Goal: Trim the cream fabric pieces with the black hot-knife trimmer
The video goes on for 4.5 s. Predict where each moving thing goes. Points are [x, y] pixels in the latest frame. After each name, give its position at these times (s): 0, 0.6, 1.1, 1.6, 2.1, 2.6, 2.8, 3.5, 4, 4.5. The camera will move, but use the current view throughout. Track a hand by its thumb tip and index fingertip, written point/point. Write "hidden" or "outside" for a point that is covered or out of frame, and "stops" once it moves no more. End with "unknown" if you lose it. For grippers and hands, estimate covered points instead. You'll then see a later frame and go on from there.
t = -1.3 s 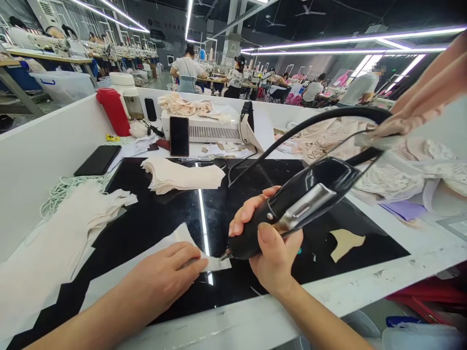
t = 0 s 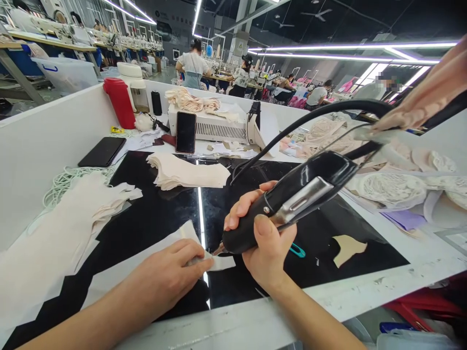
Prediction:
black hot-knife trimmer: [290, 201] [277, 198] [279, 190] [310, 168] [403, 191] stops
cream fabric piece: [155, 256] [155, 256] [154, 256] [156, 278] [168, 260] [185, 211] [192, 177] stops
cream fabric piece: [66, 230] [66, 230] [66, 230] [66, 230] [66, 230] [66, 230] [66, 230] [66, 230] [66, 230] outside
left hand: [195, 268]/[214, 266] [197, 268]/[212, 268] [196, 269]/[212, 270] [191, 238]/[201, 241] [191, 219]/[189, 227] [190, 172]/[188, 174] [176, 148]/[175, 150] [170, 162]/[167, 161] [93, 193]/[87, 189] [91, 185]/[85, 184]
right hand: [255, 214]/[263, 190] [242, 207]/[253, 190] [245, 201]/[255, 183] [261, 187]/[267, 171] [227, 243]/[220, 242] [191, 204]/[182, 207] [204, 169]/[200, 170] [207, 158]/[210, 156] [201, 181]/[196, 181] [186, 203]/[181, 204]

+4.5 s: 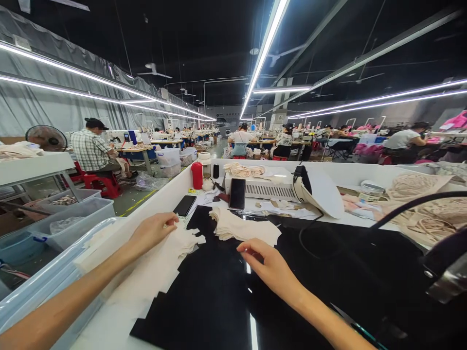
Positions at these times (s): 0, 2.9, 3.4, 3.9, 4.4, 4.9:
cream fabric piece: [157, 261] [200, 259] [218, 297] [214, 297] [222, 271] [226, 270]
left hand: [182, 226]/[178, 225] [217, 237]/[209, 248] [235, 269]/[232, 278] [234, 262]/[233, 273] [249, 315]/[253, 308] [239, 311]/[252, 309]

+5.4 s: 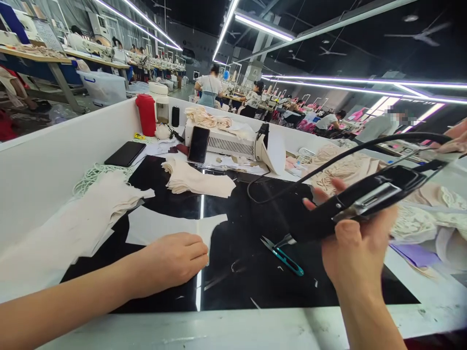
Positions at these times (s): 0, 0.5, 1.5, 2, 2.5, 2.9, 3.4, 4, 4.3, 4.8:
black hot-knife trimmer: [359, 202] [310, 207] [269, 211] [270, 213] [275, 220] [276, 219] [272, 220] [271, 216] [268, 217] [265, 219]
left hand: [199, 256]/[206, 268] [199, 257]/[199, 269] [205, 259]/[203, 265] [205, 263]/[205, 270] [205, 260]/[203, 265] [203, 261]/[207, 272] [197, 266]/[210, 270] [199, 268]/[212, 270] stops
right hand: [335, 208]/[371, 178] [289, 231]/[296, 183] [252, 233]/[270, 197] [249, 232]/[272, 191] [255, 239]/[273, 201] [255, 241]/[273, 200] [256, 239]/[279, 199] [257, 233]/[282, 195] [255, 236]/[280, 196] [253, 233]/[274, 196]

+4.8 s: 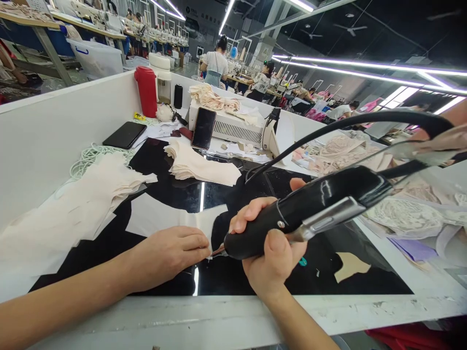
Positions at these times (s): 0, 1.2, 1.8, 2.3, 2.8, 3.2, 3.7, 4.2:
black hot-knife trimmer: [308, 212] [313, 184] [310, 186] [308, 185] [307, 185] [304, 186] [303, 193] [316, 207]
cream fabric piece: [174, 218] [162, 237] [162, 234] [159, 235] [159, 234] [159, 235] [155, 231] [159, 229]
left hand: [204, 255]/[215, 257] [219, 241]/[229, 238] [219, 242]/[224, 238] [216, 244]/[223, 237] [216, 244]/[226, 237] [215, 244]/[224, 235] [213, 243]/[222, 236] [190, 242]/[212, 247]
right hand: [271, 225]/[294, 185] [281, 193]/[289, 185] [279, 194]/[286, 186] [275, 193]/[283, 185] [274, 192]/[284, 183] [275, 191]/[282, 186] [277, 194]/[286, 188] [282, 212]/[301, 198]

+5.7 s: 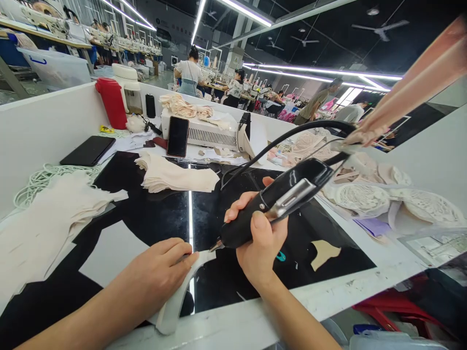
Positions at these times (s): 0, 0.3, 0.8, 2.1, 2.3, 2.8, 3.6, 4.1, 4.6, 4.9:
black hot-knife trimmer: [277, 202] [275, 211] [283, 210] [314, 243] [311, 243] [274, 216] [270, 222] [256, 215] [246, 211] [248, 196]
cream fabric piece: [135, 261] [135, 260] [133, 261] [141, 257] [141, 258] [142, 258] [141, 257] [143, 257] [144, 256] [154, 255]
left hand: [185, 259]/[201, 259] [185, 259]/[205, 258] [187, 261]/[199, 262] [181, 293]/[195, 277] [191, 321]/[200, 277] [195, 322]/[200, 276] [189, 319]/[196, 280] [188, 326]/[194, 289] [187, 334]/[195, 290] [140, 291]/[175, 278]
right hand: [252, 209]/[264, 184] [246, 225]/[258, 192] [258, 220]/[269, 189] [264, 258]/[282, 218] [262, 259]/[280, 217] [239, 229]/[256, 195] [229, 241]/[250, 202] [222, 231]/[241, 195] [210, 225]/[228, 198] [220, 205]/[234, 192]

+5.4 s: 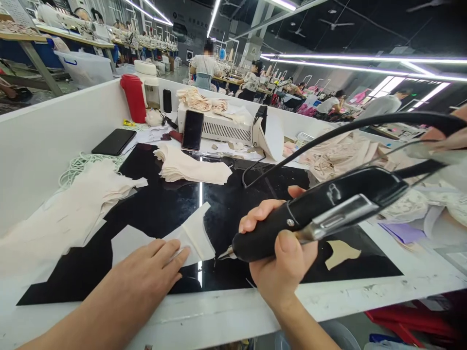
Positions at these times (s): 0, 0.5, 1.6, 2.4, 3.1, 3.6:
black hot-knife trimmer: [321, 212] [300, 210] [306, 208] [300, 197] [280, 188] [289, 208]
cream fabric piece: [164, 245] [165, 249] [153, 248] [152, 249] [150, 249] [160, 274]
left hand: [174, 266]/[187, 255] [178, 264]/[188, 264] [202, 265]/[207, 256] [193, 264]/[208, 255] [199, 266]/[208, 254] [204, 304]/[212, 275]
right hand: [279, 224]/[292, 193] [263, 223]/[278, 191] [264, 226]/[279, 191] [262, 210]/[276, 185] [246, 197]/[262, 177] [249, 224]/[263, 192]

